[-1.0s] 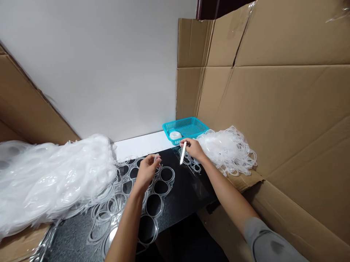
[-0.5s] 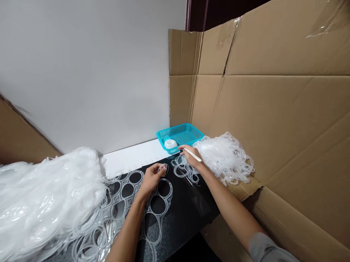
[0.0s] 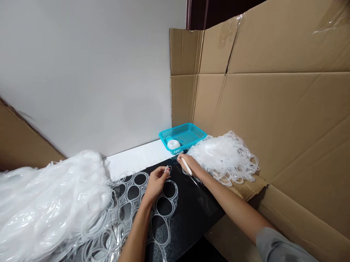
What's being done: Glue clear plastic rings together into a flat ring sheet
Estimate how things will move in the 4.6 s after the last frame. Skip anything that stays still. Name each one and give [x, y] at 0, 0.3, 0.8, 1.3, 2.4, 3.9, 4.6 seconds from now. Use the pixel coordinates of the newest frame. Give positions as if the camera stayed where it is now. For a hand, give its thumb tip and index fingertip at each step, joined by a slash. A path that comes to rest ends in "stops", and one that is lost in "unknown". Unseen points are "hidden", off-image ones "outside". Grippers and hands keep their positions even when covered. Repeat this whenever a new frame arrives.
white stick tool: [186, 166] [191, 167] [188, 178] [185, 180] [187, 181] [188, 177] [177, 134]
small clear plastic ring: [167, 170] [166, 167] [164, 167] [164, 167] [166, 170] [166, 171] [172, 140]
left hand: [172, 170]/[171, 170] [172, 169]/[169, 166] [167, 167]/[164, 166] [168, 169]/[165, 167] [171, 171]/[168, 168] [165, 173]/[162, 166] [162, 174]/[166, 173]
right hand: [179, 159]/[177, 162] [180, 157]/[176, 159] [171, 167]/[171, 169] [168, 172]/[166, 167] [169, 172]/[168, 173] [169, 174]/[173, 174] [172, 139]/[175, 141]

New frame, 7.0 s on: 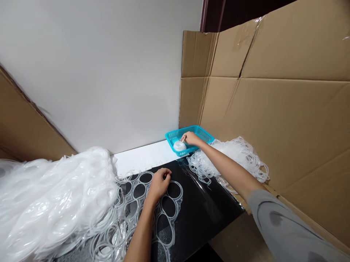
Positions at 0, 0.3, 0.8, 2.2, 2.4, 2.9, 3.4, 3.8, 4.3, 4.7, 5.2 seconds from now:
white stick tool: [184, 138] [186, 145] [184, 151] [182, 143] [186, 138] [186, 202] [181, 173] [180, 166] [183, 160] [174, 157] [176, 161]
clear plastic ring sheet: [140, 217] [140, 217] [140, 217] [140, 217] [140, 217] [138, 226] [148, 222] [166, 218] [166, 215] [163, 211] [162, 215]
left hand: [168, 174]/[172, 174] [168, 175]/[172, 174] [168, 176]/[172, 174] [168, 175]/[173, 174] [168, 175]/[173, 175] [164, 167]/[167, 167] outside/[182, 236] [210, 227]/[204, 214] [157, 191]/[151, 179] [157, 177]/[163, 175] [161, 182]/[168, 179]
right hand: [181, 141]/[181, 141] [179, 143]/[178, 144] [180, 148]/[180, 148] [177, 146]/[180, 148] [179, 139]/[179, 142] [177, 190]/[178, 187] [178, 159]/[174, 160] [176, 161]/[176, 161] [168, 168]/[167, 170] [166, 172]/[167, 173] [166, 173]/[167, 174]

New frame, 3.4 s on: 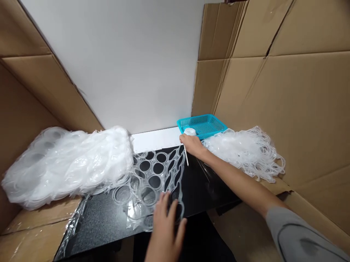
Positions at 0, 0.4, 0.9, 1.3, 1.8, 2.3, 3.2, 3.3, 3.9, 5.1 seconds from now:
white stick tool: [186, 154] [186, 148] [189, 143] [181, 140] [182, 143] [183, 149] [196, 140] [197, 140] [191, 138] [176, 160]
clear plastic ring sheet: [153, 186] [168, 185] [169, 186] [167, 182] [166, 185] [169, 184] stops
small clear plastic ring: hidden hidden hidden hidden hidden [176, 162] [181, 149] [182, 149] [176, 153] [175, 157]
left hand: [180, 220]/[180, 201] [204, 197]/[202, 188] [164, 166]/[159, 156] [164, 155]/[170, 154] [167, 159]/[174, 158] [168, 159]/[175, 156] [167, 162]/[172, 164] [167, 161]/[172, 164] [173, 157]/[173, 147] [173, 162]/[175, 159]
right hand: [185, 141]/[181, 143] [182, 144]/[182, 143] [175, 148]/[173, 150] [173, 152]/[174, 153] [173, 153]/[173, 154] [174, 154]/[171, 156] [187, 138]/[183, 137] [187, 137]/[184, 137] [180, 149]/[177, 152] [173, 160]/[173, 161]

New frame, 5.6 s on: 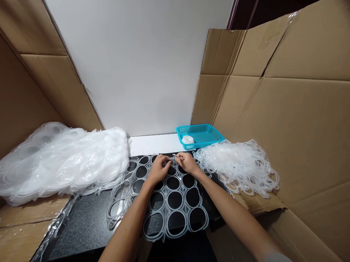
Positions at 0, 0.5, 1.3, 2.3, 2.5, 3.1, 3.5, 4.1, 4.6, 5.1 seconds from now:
white stick tool: [177, 157] [181, 155] [189, 145] [189, 129] [190, 129] [188, 130] [190, 132] [175, 151] [176, 156] [176, 155]
clear plastic ring sheet: [163, 193] [163, 193] [163, 193] [163, 194] [163, 194] [163, 194] [163, 194] [156, 188] stops
small clear plastic ring: [172, 159] [174, 156] [185, 147] [190, 138] [189, 138] [189, 139] [190, 139] hidden hidden hidden
left hand: [170, 161]/[171, 161] [168, 158]/[168, 161] [166, 159]/[167, 156] [167, 163]/[168, 154] [167, 163]/[168, 153] [167, 164]/[168, 155] [167, 164]/[168, 158] [161, 158]/[163, 154] [159, 164]/[160, 157] [161, 167]/[159, 155]
right hand: [175, 159]/[178, 163] [178, 156]/[183, 160] [185, 146]/[187, 152] [192, 137]/[193, 139] [192, 136]/[193, 139] [191, 137]/[194, 139] [193, 137]/[195, 140] [169, 148]/[166, 161] [164, 162]/[162, 163] [165, 161]/[162, 164]

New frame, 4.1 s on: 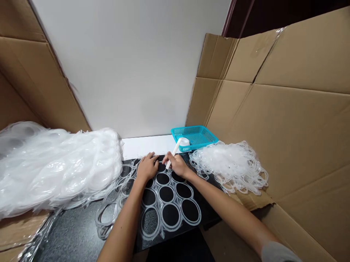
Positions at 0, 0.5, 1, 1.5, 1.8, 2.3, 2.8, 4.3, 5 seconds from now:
white stick tool: [173, 154] [174, 159] [174, 158] [168, 166] [175, 157] [175, 160] [174, 158] [167, 143] [174, 152]
small clear plastic ring: hidden hidden hidden hidden hidden [163, 177] [163, 177] [161, 163] [157, 161]
left hand: [157, 161]/[160, 157] [156, 168]/[156, 160] [158, 170]/[155, 158] [157, 171]/[154, 156] [156, 172]/[153, 157] [163, 184]/[163, 175] [162, 183]/[162, 173] [162, 187]/[164, 180] [160, 165]/[156, 167]
right hand: [167, 150]/[163, 165] [162, 165]/[160, 167] [162, 165]/[160, 167] [160, 169]/[155, 171] [163, 165]/[160, 167] [163, 167]/[160, 169] [164, 165]/[161, 167] [160, 149]/[158, 152] [161, 154]/[157, 161]

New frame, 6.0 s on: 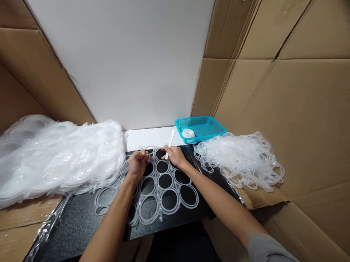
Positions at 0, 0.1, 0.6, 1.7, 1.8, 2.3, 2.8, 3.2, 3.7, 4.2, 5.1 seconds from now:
white stick tool: [170, 144] [171, 143] [170, 144] [162, 182] [164, 180] [164, 180] [164, 179] [175, 164] [177, 160] [179, 161] [199, 131]
small clear plastic ring: [148, 151] [149, 151] [147, 156] [140, 168] [141, 167] [142, 169] [142, 168] [151, 161] [156, 158] [158, 157] [187, 131]
left hand: [145, 151]/[139, 159] [146, 150]/[139, 160] [147, 146]/[140, 160] [129, 149]/[140, 158] [130, 149]/[140, 159] [128, 150]/[138, 159] [129, 148]/[139, 159] [143, 148]/[154, 151] [145, 147]/[158, 151] [144, 145]/[158, 149] [161, 162]/[164, 160]
right hand: [163, 145]/[160, 150] [163, 144]/[160, 150] [163, 146]/[159, 153] [145, 177]/[147, 179] [147, 175]/[149, 177] [147, 179]/[149, 178] [150, 176]/[151, 175] [156, 160]/[159, 158] [162, 155]/[163, 154] [163, 156]/[164, 154] [188, 127]/[190, 128]

